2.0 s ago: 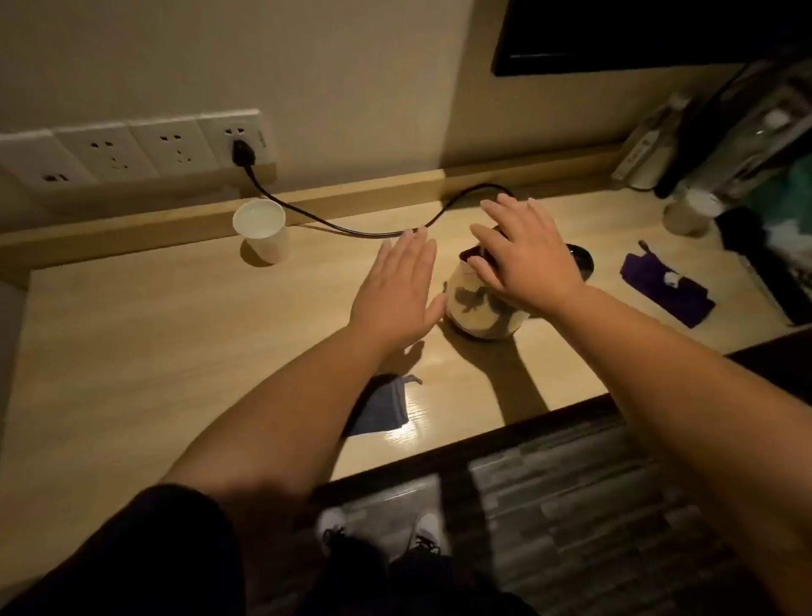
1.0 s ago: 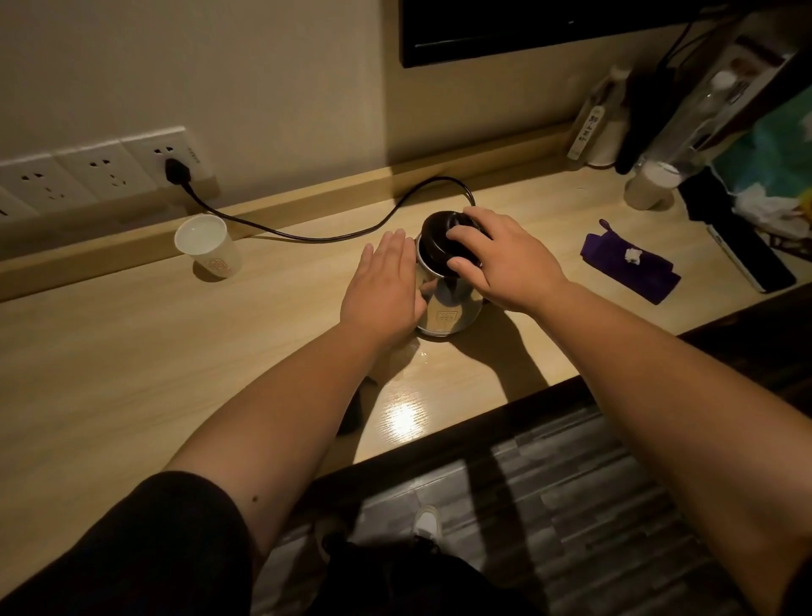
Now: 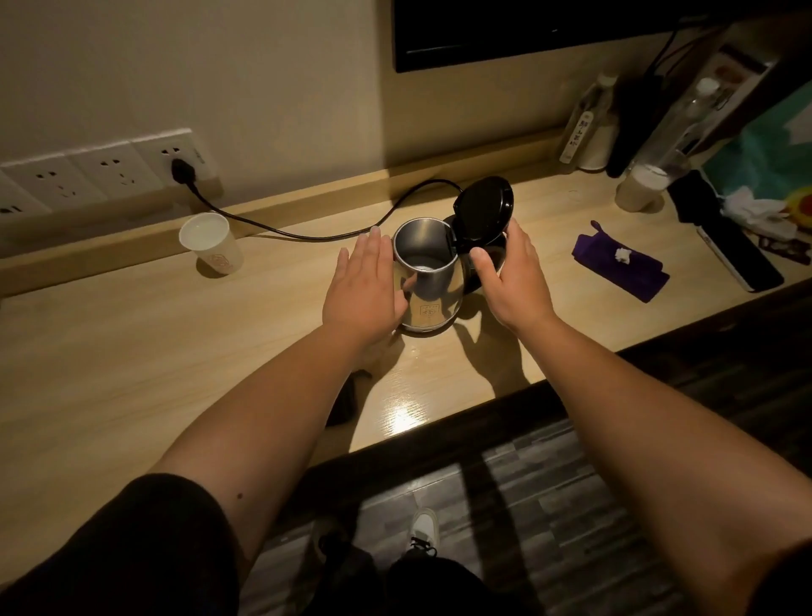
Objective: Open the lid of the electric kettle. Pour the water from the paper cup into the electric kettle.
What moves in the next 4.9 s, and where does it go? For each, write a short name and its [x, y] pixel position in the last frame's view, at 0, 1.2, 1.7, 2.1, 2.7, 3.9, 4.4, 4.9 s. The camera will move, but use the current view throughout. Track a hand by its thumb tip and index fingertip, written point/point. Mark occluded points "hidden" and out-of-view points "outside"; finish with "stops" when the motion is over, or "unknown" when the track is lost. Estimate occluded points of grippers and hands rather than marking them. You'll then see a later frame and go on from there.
white paper cup: [211, 243] [211, 243] [211, 243] [213, 240] [211, 235] [302, 323] [355, 306] [338, 281]
left hand: [400, 283]/[386, 233] [185, 303]/[148, 272] [205, 267]/[174, 242] [220, 262]/[190, 235] [228, 251]/[190, 224] [324, 345]/[281, 303] [375, 332]/[331, 283] [358, 309]/[315, 254]
right hand: [475, 247]/[494, 217] [222, 286]/[237, 245] [228, 267]/[237, 230] [231, 260]/[233, 233] [242, 258]/[230, 225] [375, 375]/[382, 336] [462, 356]/[484, 324] [452, 348]/[479, 317]

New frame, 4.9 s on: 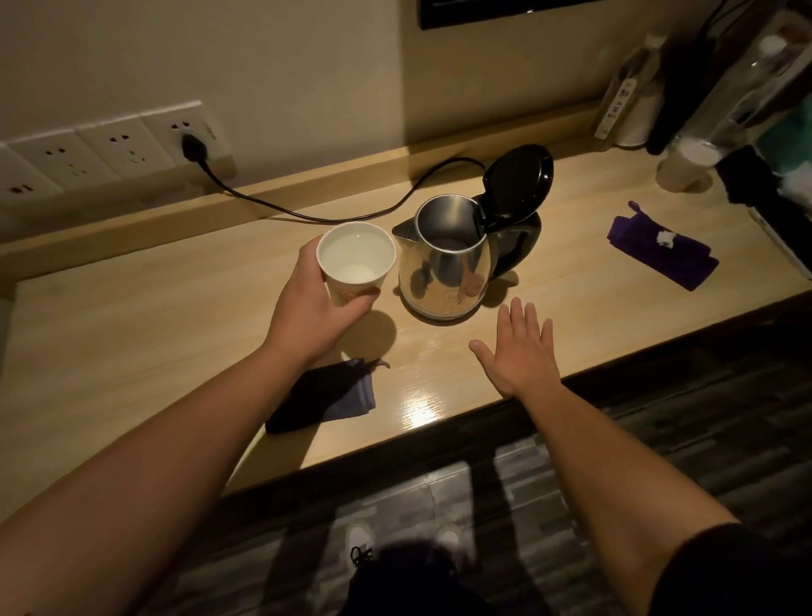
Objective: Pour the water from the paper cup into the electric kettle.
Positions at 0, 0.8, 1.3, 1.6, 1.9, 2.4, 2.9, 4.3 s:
white paper cup: [355, 262] [395, 200] [402, 201] [404, 202] [403, 205] [404, 206] stops
left hand: [377, 292]/[330, 232] [407, 231]/[377, 163] [413, 231]/[389, 160] [413, 235]/[394, 163] [412, 238]/[396, 166] [412, 240]/[400, 169] [413, 239]/[403, 168] [414, 239]/[417, 177]

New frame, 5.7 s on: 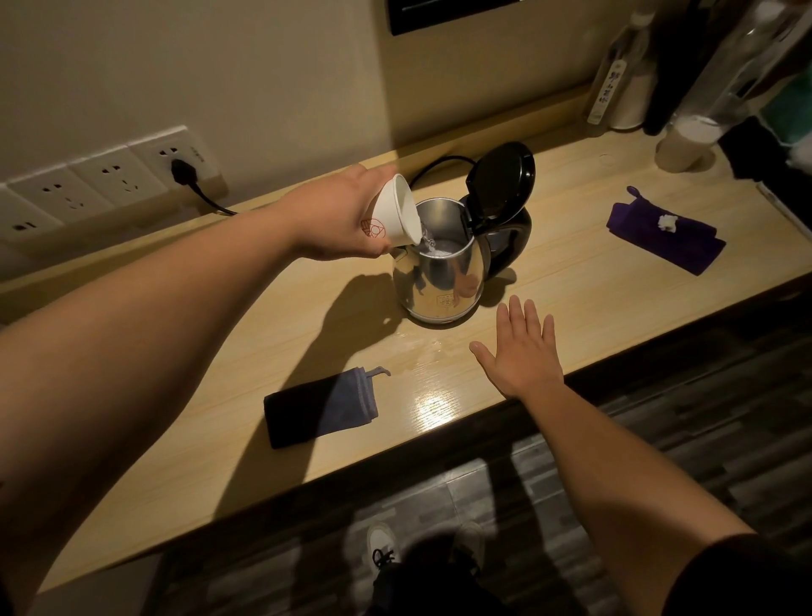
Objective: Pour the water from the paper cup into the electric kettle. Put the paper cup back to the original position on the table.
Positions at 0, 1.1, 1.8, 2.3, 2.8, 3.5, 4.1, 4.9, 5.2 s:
white paper cup: [391, 212] [401, 209] [410, 207] [384, 213] [258, 329] [205, 283] [216, 245] stops
left hand: [390, 249]/[400, 179] [388, 238]/[420, 155] [386, 230]/[428, 160] [394, 250]/[370, 167] [284, 355]/[236, 305] [209, 303]/[192, 271] [220, 263]/[200, 234] [213, 308]/[188, 281] [254, 341]/[222, 307]
right hand: [476, 339]/[504, 302] [476, 339]/[504, 302] [475, 338]/[504, 301] [477, 333]/[493, 305] [280, 366]/[285, 299] [220, 297]/[221, 264] [227, 263]/[233, 233] [263, 288]/[275, 259] [293, 317]/[298, 277]

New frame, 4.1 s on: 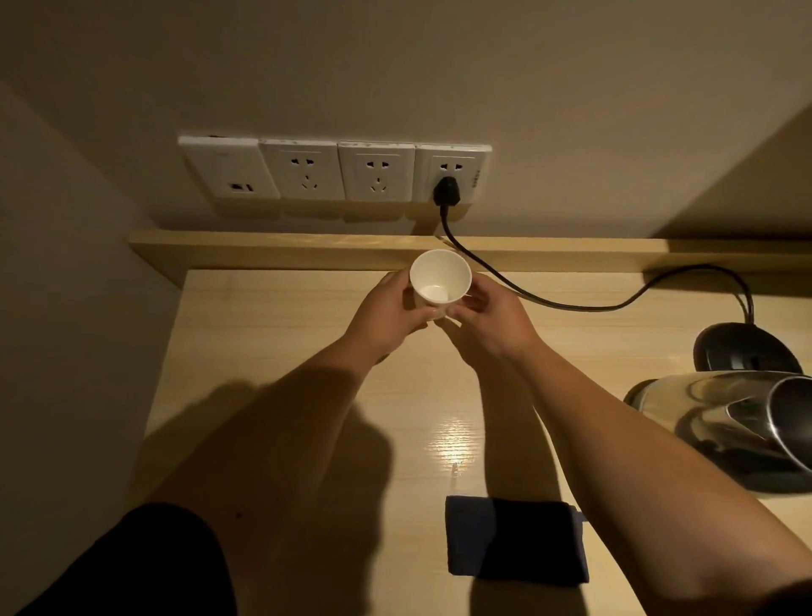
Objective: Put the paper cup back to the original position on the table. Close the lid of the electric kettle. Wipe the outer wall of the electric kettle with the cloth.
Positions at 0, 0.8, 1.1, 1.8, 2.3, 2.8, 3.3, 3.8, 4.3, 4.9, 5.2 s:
steel electric kettle with black lid: [736, 425] [736, 425] [736, 425] [736, 425] [728, 428] [730, 418] [716, 418] [714, 420] [727, 413] stops
left hand: [440, 309]/[423, 262] [444, 381]/[417, 330] [507, 464]/[475, 400] [759, 504]/[741, 418] [784, 465]/[763, 385] [779, 462]/[756, 384] [773, 461]/[749, 384] [771, 461]/[749, 384] [578, 549]/[549, 475] [533, 566]/[517, 497] [537, 576]/[519, 501]
right hand: [445, 310]/[455, 273] [505, 376]/[515, 335] [562, 450]/[567, 389] outside outside outside [809, 456]/[791, 412] [808, 458]/[790, 414] [757, 597]/[713, 520] [565, 581]/[546, 513] [556, 578]/[542, 516]

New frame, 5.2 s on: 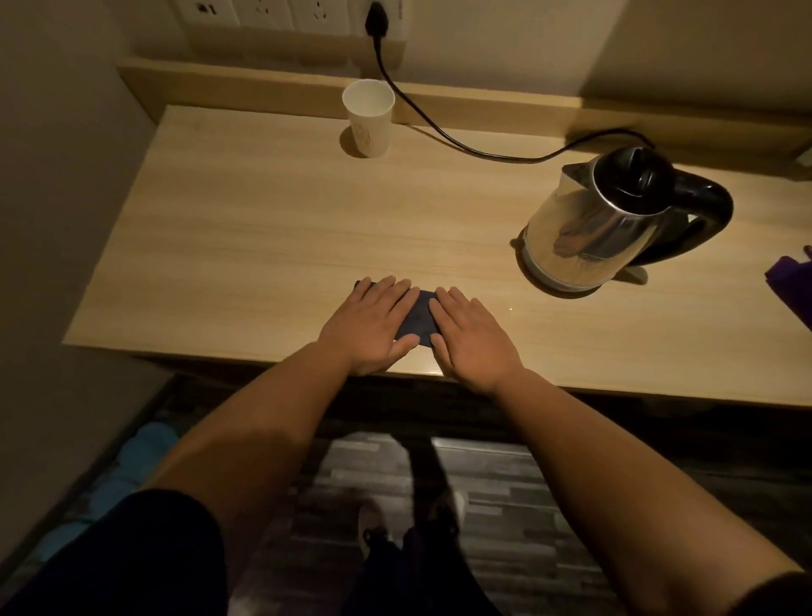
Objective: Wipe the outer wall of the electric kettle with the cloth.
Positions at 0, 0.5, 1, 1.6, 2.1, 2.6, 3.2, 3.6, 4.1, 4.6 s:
steel electric kettle with black lid: [598, 225] [598, 225] [598, 225] [598, 225] [582, 229] [571, 234] [552, 241] [554, 249] [576, 250] [593, 253]
folded blue-grey cloth: [416, 316] [418, 329] [408, 360] [413, 295] [477, 212] [515, 153] [489, 142] [520, 148] [553, 147] [624, 166]
left hand: [417, 334]/[414, 286] [426, 355]/[418, 298] [405, 381]/[403, 334] [388, 305]/[387, 288] [450, 225]/[445, 210] [492, 164]/[486, 146] [475, 148]/[473, 120] [511, 151]/[518, 128] [549, 137]/[549, 122] [617, 167]/[623, 146]
right hand: [433, 338]/[437, 310] [434, 345]/[433, 314] [426, 377]/[425, 341] [524, 292]/[537, 264] [686, 206]/[737, 196] [680, 158]/[710, 177] [603, 126]/[637, 119] [590, 130]/[602, 103] [638, 139]/[639, 105] [650, 137]/[649, 105]

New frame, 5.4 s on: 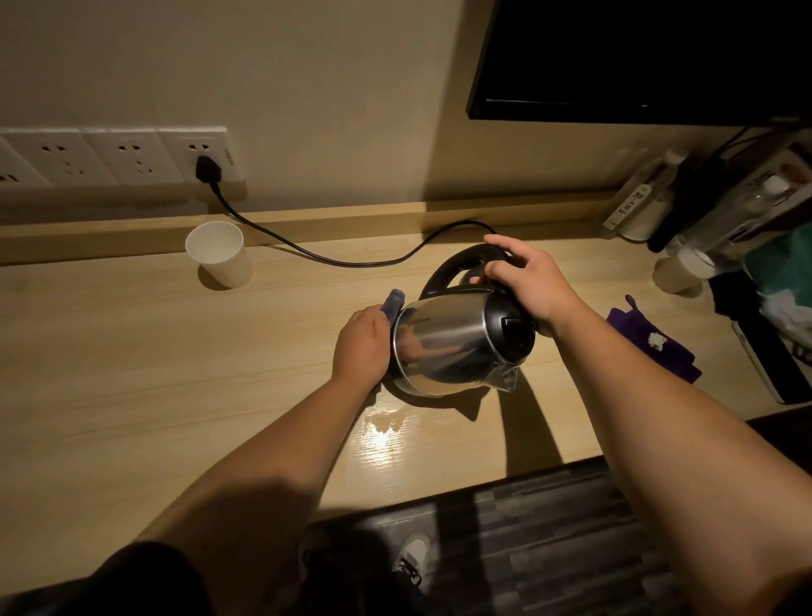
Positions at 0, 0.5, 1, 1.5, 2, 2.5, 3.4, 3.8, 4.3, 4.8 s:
steel electric kettle with black lid: [457, 340] [452, 337] [446, 331] [440, 323] [436, 312] [432, 324] [426, 331] [413, 334] [403, 339] [391, 323]
folded blue-grey cloth: [392, 310] [460, 299] [382, 305] [438, 292] [384, 310] [378, 282] [374, 303] [375, 378] [336, 370] [304, 353]
left hand: [377, 307]/[388, 328] [458, 319]/[452, 287] [368, 309]/[378, 311] [426, 305]/[429, 279] [375, 320]/[370, 289] [364, 281]/[378, 285] [362, 306]/[377, 319] [358, 362]/[367, 361] [315, 344]/[332, 356] [288, 327]/[299, 331]
right hand: [487, 270]/[484, 238] [482, 258]/[478, 235] [479, 260]/[484, 235] [477, 255]/[478, 244] [476, 251]/[472, 250] [469, 252]/[482, 237] [443, 252]/[453, 230] [429, 251]/[449, 236] [436, 264]/[460, 249] [435, 274]/[456, 297]

